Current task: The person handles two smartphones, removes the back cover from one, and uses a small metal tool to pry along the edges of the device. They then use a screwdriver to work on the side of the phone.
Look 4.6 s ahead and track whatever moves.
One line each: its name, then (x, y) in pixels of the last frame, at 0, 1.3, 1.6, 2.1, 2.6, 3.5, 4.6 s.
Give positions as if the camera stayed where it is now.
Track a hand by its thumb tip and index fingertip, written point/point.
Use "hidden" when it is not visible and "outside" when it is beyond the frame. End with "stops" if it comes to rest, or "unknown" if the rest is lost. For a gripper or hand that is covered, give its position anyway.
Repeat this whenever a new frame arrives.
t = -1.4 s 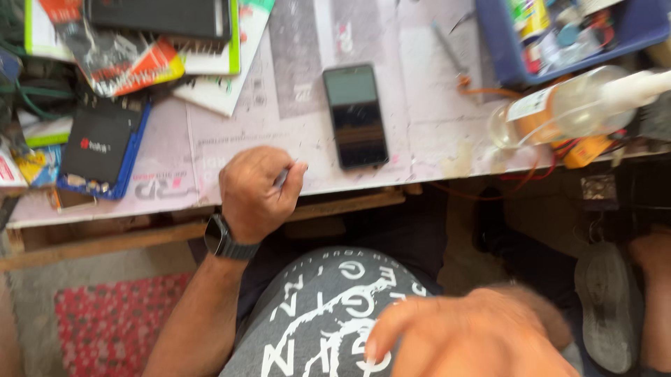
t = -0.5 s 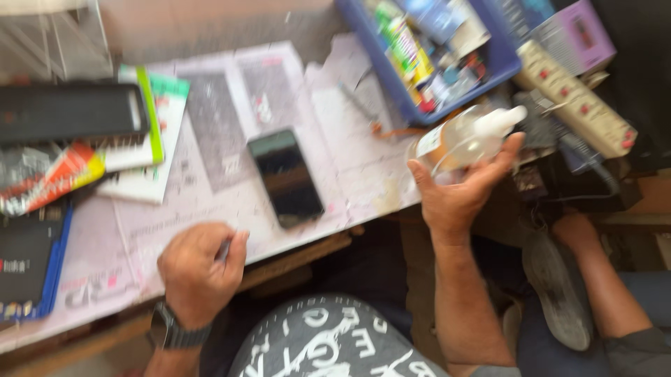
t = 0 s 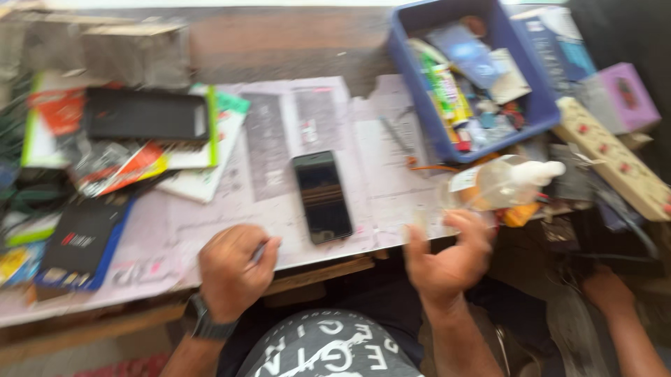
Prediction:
silver Mi smartphone: (322, 197) (289, 174) (311, 174) hidden hidden hidden (337, 179)
black phone back cover: (322, 197) (289, 174) (311, 174) (332, 181) (314, 188) (285, 166) (337, 179)
left hand: (275, 240)/(262, 245) (254, 155)/(317, 137) (294, 165)/(294, 130) (304, 154)/(309, 148) (284, 158)/(310, 137) (220, 131)/(271, 114) (303, 157)/(306, 139)
right hand: (401, 220)/(450, 205) (257, 218)/(287, 137) (318, 213)/(317, 173) (355, 175)/(309, 177) (324, 172)/(310, 174) (285, 223)/(294, 174) (357, 206)/(304, 178)

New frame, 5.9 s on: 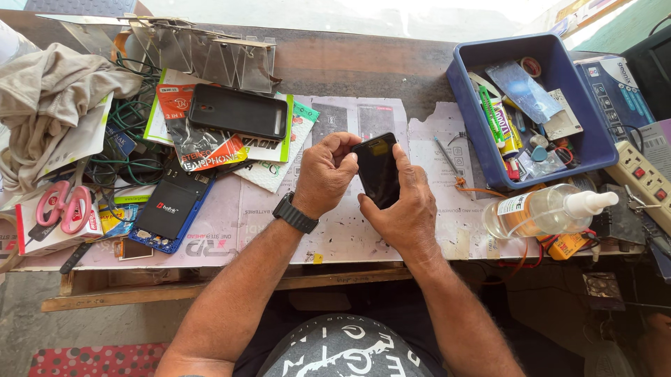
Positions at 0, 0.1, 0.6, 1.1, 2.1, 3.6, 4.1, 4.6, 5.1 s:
silver Mi smartphone: (379, 171) (379, 170) (381, 173) (380, 176) (366, 172) (411, 181) (398, 184) (399, 185) (389, 184)
black phone back cover: (379, 171) (379, 170) (380, 173) (376, 174) (368, 167) (346, 176) (334, 178) stops
black phone case with camera cutout: (238, 112) (238, 112) (238, 112) (238, 112) (238, 112) (238, 112) (238, 112) (232, 110) (157, 138)
left hand: (355, 156)/(361, 143) (353, 156)/(360, 142) (349, 160)/(347, 140) (359, 160)/(374, 135) (371, 185)/(367, 145) (329, 130)/(330, 130) (278, 151)/(274, 139) (227, 144)/(242, 141) (83, 167)/(91, 161)
right hand: (362, 199)/(400, 145) (364, 200)/(400, 146) (368, 201)/(401, 148) (363, 205)/(398, 149) (367, 188)/(371, 160) (437, 152)/(440, 139) (416, 152)/(415, 140) (418, 152)/(416, 140) (407, 151)/(406, 139)

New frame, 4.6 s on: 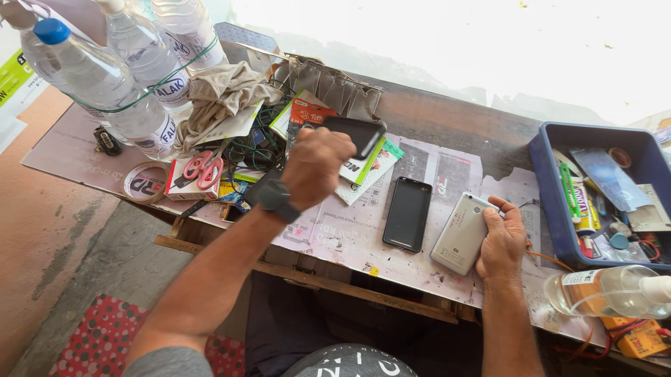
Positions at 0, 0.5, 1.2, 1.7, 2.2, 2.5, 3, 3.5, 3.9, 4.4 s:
silver Mi smartphone: (464, 234) (455, 231) (460, 232) (460, 231) (458, 229) (460, 230) (460, 232) (449, 234) stops
black phone back cover: (408, 214) (408, 214) (408, 214) (408, 214) (408, 214) (408, 214) (408, 214) (394, 214) stops
black phone case with camera cutout: (344, 136) (287, 142) (290, 151) (196, 141) (195, 132) (202, 136) stops
left hand: (338, 157)/(349, 158) (247, 145)/(252, 143) (254, 152)/(264, 154) (162, 171)/(152, 165) (179, 177)/(171, 156) (194, 167)/(177, 146) (405, 252)/(395, 233) (411, 214)/(414, 198) (412, 205)/(411, 191) (409, 206)/(412, 193)
right hand: (490, 208)/(490, 198) (480, 205)/(480, 195) (483, 206)/(484, 195) (483, 206)/(486, 195) (481, 205)/(484, 195) (484, 207)/(485, 195) (485, 207)/(485, 197) (480, 209)/(471, 200) (479, 209)/(470, 199) (483, 205)/(474, 195)

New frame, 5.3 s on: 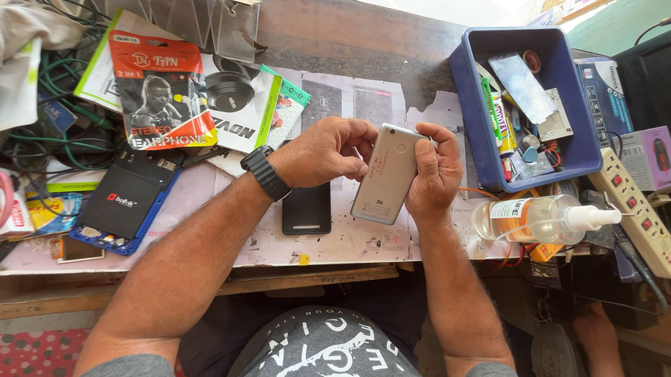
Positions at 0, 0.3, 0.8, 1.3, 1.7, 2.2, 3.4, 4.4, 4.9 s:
silver Mi smartphone: (388, 174) (388, 176) (387, 180) (386, 180) (385, 177) (385, 178) (379, 159) (376, 165) (361, 151)
left hand: (366, 172)/(388, 146) (369, 168)/(388, 148) (369, 164)/(384, 149) (369, 160)/(384, 149) (370, 156)/(382, 146) (368, 155)/(381, 146) (393, 193)/(374, 108) (356, 147)/(382, 126) (376, 170)/(383, 116)
right hand: (424, 145)/(422, 131) (426, 147)/(423, 134) (428, 151)/(422, 137) (425, 150)/(421, 136) (424, 149)/(421, 135) (424, 149)/(420, 134) (417, 150)/(411, 127) (413, 143)/(416, 123) (410, 167)/(410, 138)

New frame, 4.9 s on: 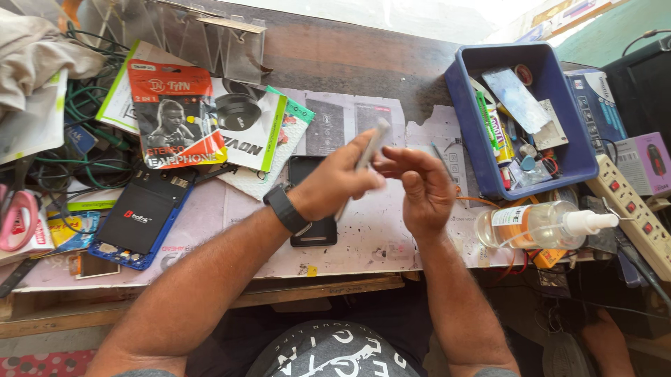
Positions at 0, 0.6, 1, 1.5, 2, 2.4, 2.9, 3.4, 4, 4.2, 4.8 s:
silver Mi smartphone: (363, 165) (319, 116) (320, 118) (319, 121) (324, 130) (322, 126) (362, 145) (372, 149) (373, 143) stops
black phone back cover: (312, 202) (309, 196) (337, 200) (344, 194) (362, 173) (371, 165) (364, 193) stops
left hand: (377, 183)/(383, 132) (297, 77)/(343, 87) (291, 75)/(342, 89) (284, 77)/(342, 90) (292, 82)/(349, 101) (286, 78)/(350, 96) (348, 123)/(359, 118) (346, 126)/(364, 118) (355, 131)/(369, 109) (352, 142)/(367, 110) (344, 147)/(369, 110)
right hand: (409, 178)/(408, 152) (325, 230)/(332, 205) (356, 190)/(354, 182) (365, 186)/(362, 176) (379, 170)/(382, 166) (385, 163)/(388, 161) (367, 177)/(368, 156) (384, 170)/(376, 155) (384, 168)/(378, 151) (390, 166)/(381, 150) (390, 166)/(382, 150)

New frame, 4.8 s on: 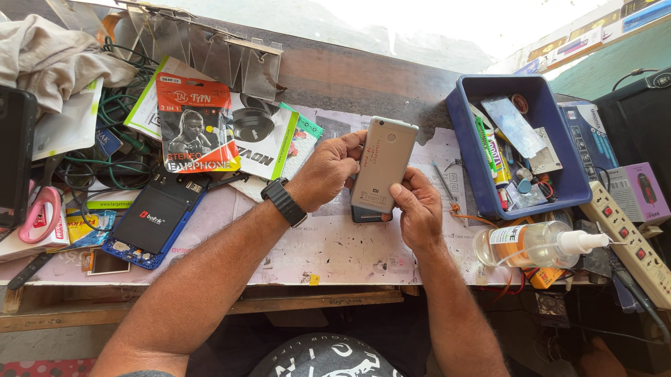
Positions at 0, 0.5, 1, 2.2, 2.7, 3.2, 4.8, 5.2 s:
silver Mi smartphone: (384, 165) (354, 165) (341, 147) (357, 194) (352, 191) (347, 188) (354, 199) (354, 199)
left hand: (354, 166)/(378, 133) (376, 177)/(362, 128) (338, 134)/(362, 133) (369, 157)/(367, 162) unknown
right hand: (397, 186)/(389, 171) (372, 202)/(369, 172) (380, 188)/(386, 175) (385, 308)/(392, 297) (336, 292)/(338, 284) (333, 266)/(333, 257) (254, 306)/(254, 278) (337, 344)/(342, 342)

